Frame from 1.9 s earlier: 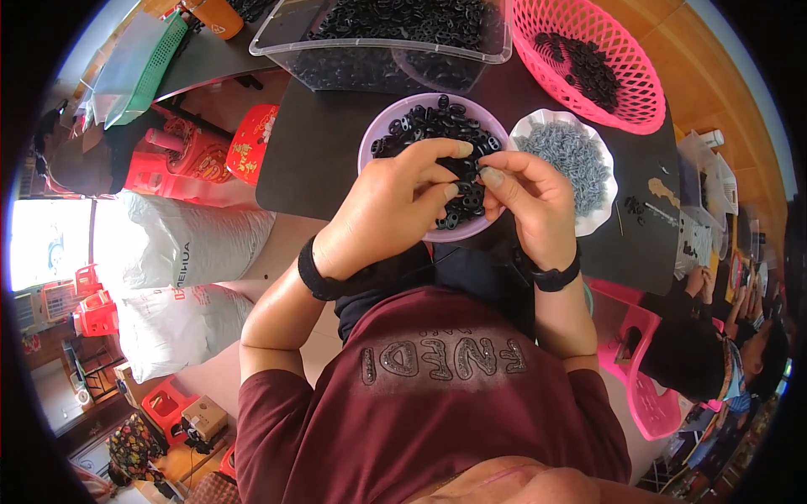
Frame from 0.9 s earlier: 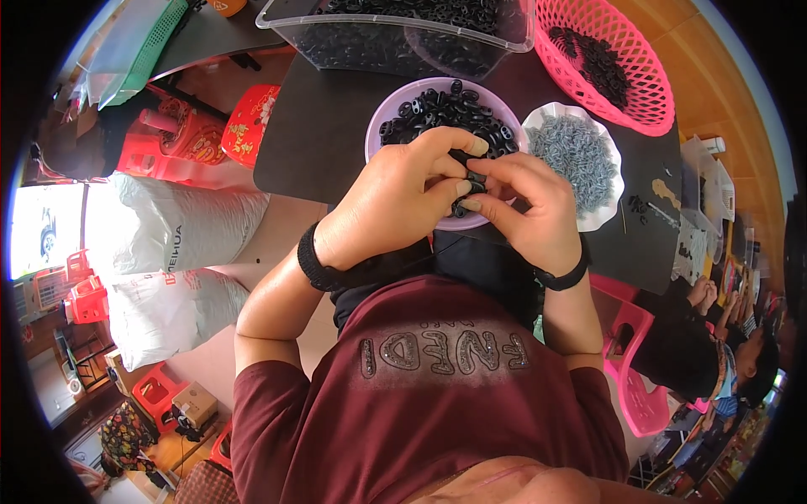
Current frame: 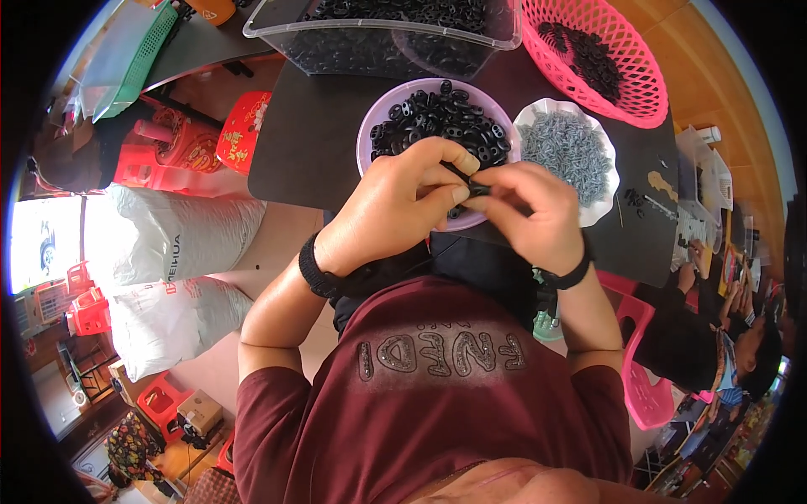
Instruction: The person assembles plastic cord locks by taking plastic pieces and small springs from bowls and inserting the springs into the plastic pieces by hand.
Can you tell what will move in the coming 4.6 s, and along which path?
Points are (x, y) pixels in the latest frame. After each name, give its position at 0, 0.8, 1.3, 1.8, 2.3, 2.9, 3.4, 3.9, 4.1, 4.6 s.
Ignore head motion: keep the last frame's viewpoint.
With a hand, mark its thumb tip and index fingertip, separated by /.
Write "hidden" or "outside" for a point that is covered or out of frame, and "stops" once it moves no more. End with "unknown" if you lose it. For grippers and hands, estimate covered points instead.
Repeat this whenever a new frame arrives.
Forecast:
small metal spring: hidden hidden hidden (534, 186) (550, 190) (577, 160) (569, 171) (550, 185) (547, 182) (529, 180)
left hand: (457, 189)/(462, 165) (443, 153)/(441, 140) (443, 144)/(445, 136) (523, 183)/(515, 181) (546, 183)/(543, 197) (574, 159)/(560, 158) (563, 166)/(554, 181) (440, 113)/(442, 106) (442, 123)/(441, 121) (466, 114)/(472, 108)
right hand: (487, 195)/(493, 175) (557, 158)/(555, 151) (590, 175)/(593, 178) (542, 194)/(539, 187) (551, 200)/(557, 190) (587, 165)/(579, 164) (575, 180)/(575, 174) (554, 191)/(551, 186) (549, 191)/(546, 186) (533, 190)/(531, 184)

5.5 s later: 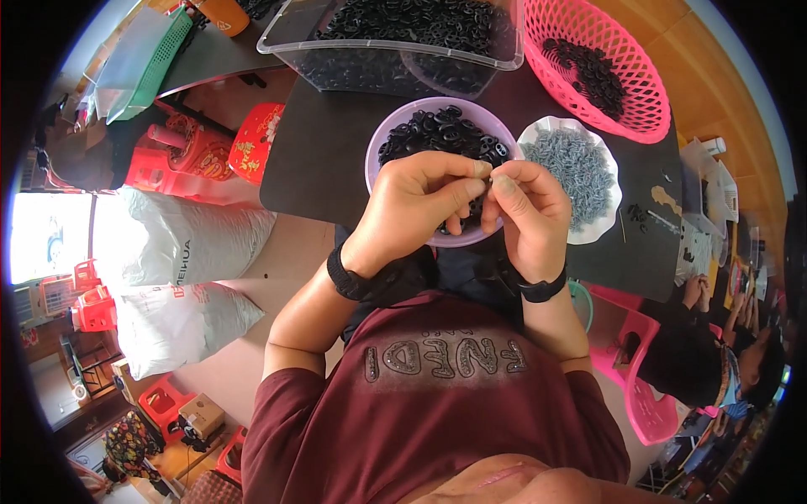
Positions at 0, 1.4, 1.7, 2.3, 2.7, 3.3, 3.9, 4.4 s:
black plastic cord lock: (487, 179) (498, 178) (501, 180) (491, 197) (483, 204) (485, 203) (493, 196) (487, 202)
left hand: (474, 185)/(481, 169) (481, 182)/(487, 163) (482, 184)/(489, 167) (476, 198)/(483, 182) (396, 132)/(399, 117) (404, 138)/(405, 131) (408, 142)/(412, 132) (474, 208)/(476, 193)
right hand: (502, 183)/(496, 172) (500, 196)/(513, 185) (499, 195)/(512, 184) (492, 208)/(492, 188) (485, 214)/(486, 199) (486, 211)/(489, 197) (498, 201)/(495, 187) (499, 207)/(498, 193)

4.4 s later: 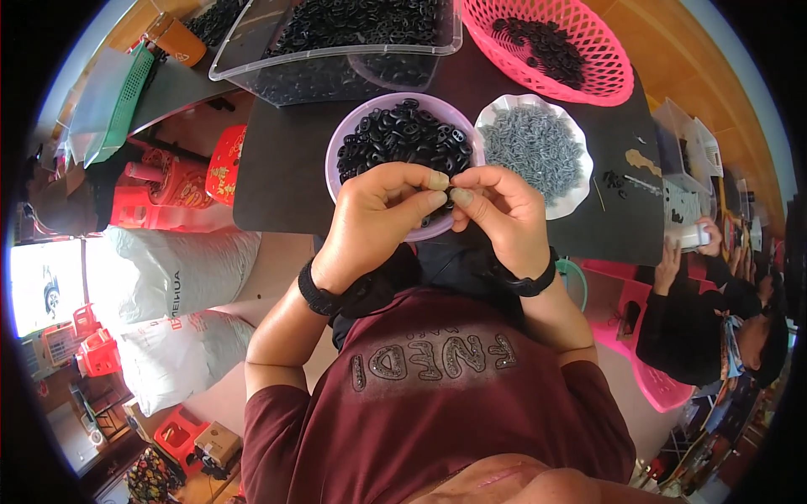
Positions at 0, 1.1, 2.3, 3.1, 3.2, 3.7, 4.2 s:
small metal spring: hidden hidden (541, 141) (458, 177) (460, 180) (471, 165) (504, 165)
left hand: (438, 198)/(439, 182) (411, 207)/(412, 192) (431, 189)/(431, 171) (443, 174)/(449, 175) (444, 176)/(449, 180) (448, 170)/(449, 165) (458, 162)/(464, 167)
right hand: (463, 193)/(460, 179) (510, 157)/(509, 146) (547, 147)/(549, 140) (466, 185)/(468, 170) (467, 185)/(467, 169) (473, 165)/(468, 186) (505, 169)/(515, 161)

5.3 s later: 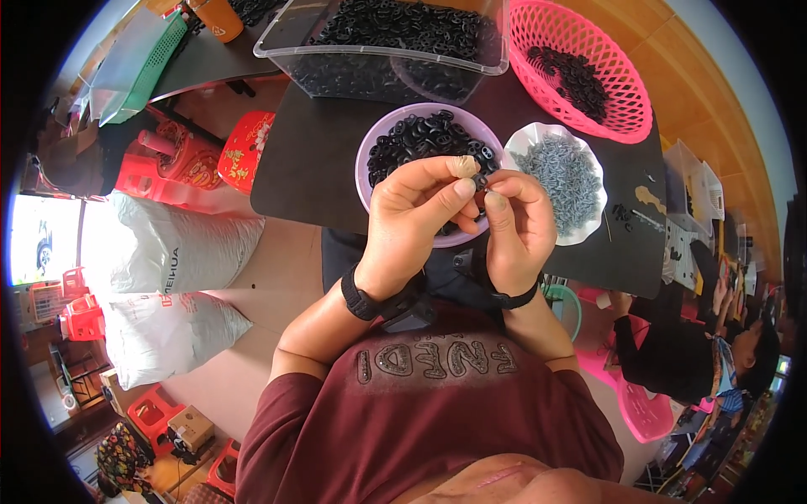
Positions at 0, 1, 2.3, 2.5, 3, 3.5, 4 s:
black plastic cord lock: (479, 181) (476, 183) (516, 207) (523, 198) (475, 182) (463, 189) (462, 191)
left hand: (464, 185)/(471, 165) (463, 190)/(465, 175) (478, 159)/(485, 147) (483, 172)/(486, 158) (453, 202)/(458, 182) (442, 206)/(442, 192) (440, 205)/(443, 195)
right hand: (488, 197)/(495, 187) (480, 197)/(483, 182) (517, 213)/(515, 199) (523, 203)/(522, 189) (483, 188)/(483, 177) (469, 191)/(469, 181) (470, 193)/(469, 183)

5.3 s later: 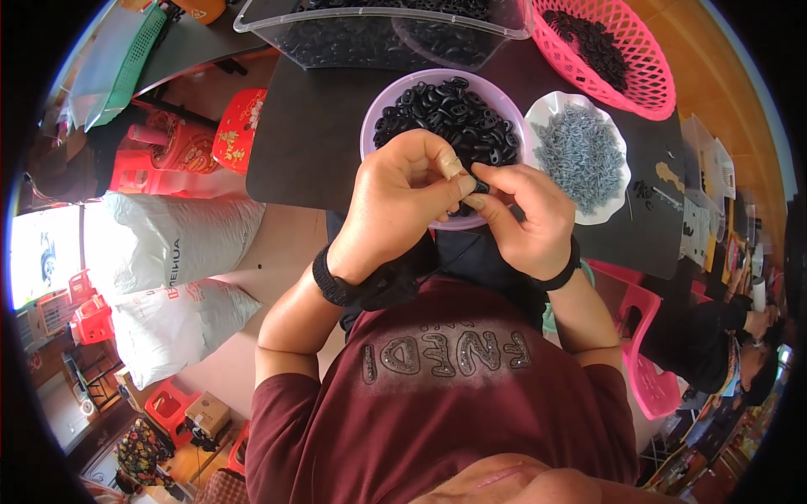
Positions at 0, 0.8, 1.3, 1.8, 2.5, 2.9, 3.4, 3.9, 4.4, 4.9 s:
black plastic cord lock: (478, 185) (655, 76) hidden hidden hidden hidden hidden hidden hidden hidden
black plastic cord lock: hidden hidden hidden hidden (520, 168) (507, 175) (505, 175) (495, 172) (484, 184) (492, 191)
left hand: (465, 181)/(451, 168) (452, 131)/(451, 119) (475, 126)/(472, 119) (472, 134)/(475, 127) (516, 181)/(513, 176) (495, 181)/(497, 173) (492, 184)/(497, 178) (483, 178)/(484, 173) (478, 198)/(473, 192) (475, 183)/(472, 173)
right hand: (480, 195)/(480, 167) (645, 82)/(652, 67) (585, 160)/(582, 145) (580, 164)/(587, 162) (542, 181)/(542, 166) (528, 184)/(528, 169) (523, 185)/(524, 171) (512, 180)/(509, 164) (492, 193)/(486, 181) (502, 199)/(497, 183)

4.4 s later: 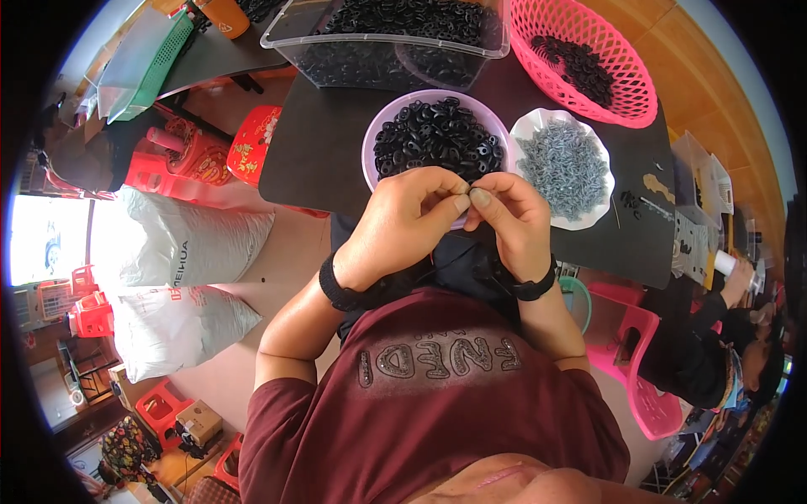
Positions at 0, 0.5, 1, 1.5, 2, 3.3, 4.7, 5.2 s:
black plastic cord lock: (470, 189) (478, 195) hidden hidden hidden (460, 173) (595, 102) hidden
left hand: (465, 201)/(461, 197) (462, 188)/(460, 180) (449, 129)/(440, 119) (461, 129)/(456, 119) (460, 132)/(455, 123) (448, 184)/(445, 170) (433, 208)/(430, 194) (406, 191)/(402, 181)
right hand: (478, 197)/(472, 187) (487, 202)/(482, 189) (439, 311)/(426, 290) (485, 364)/(503, 367) (502, 197)/(511, 183) (468, 179)/(466, 169) (585, 113)/(592, 96) (591, 109)/(595, 89)

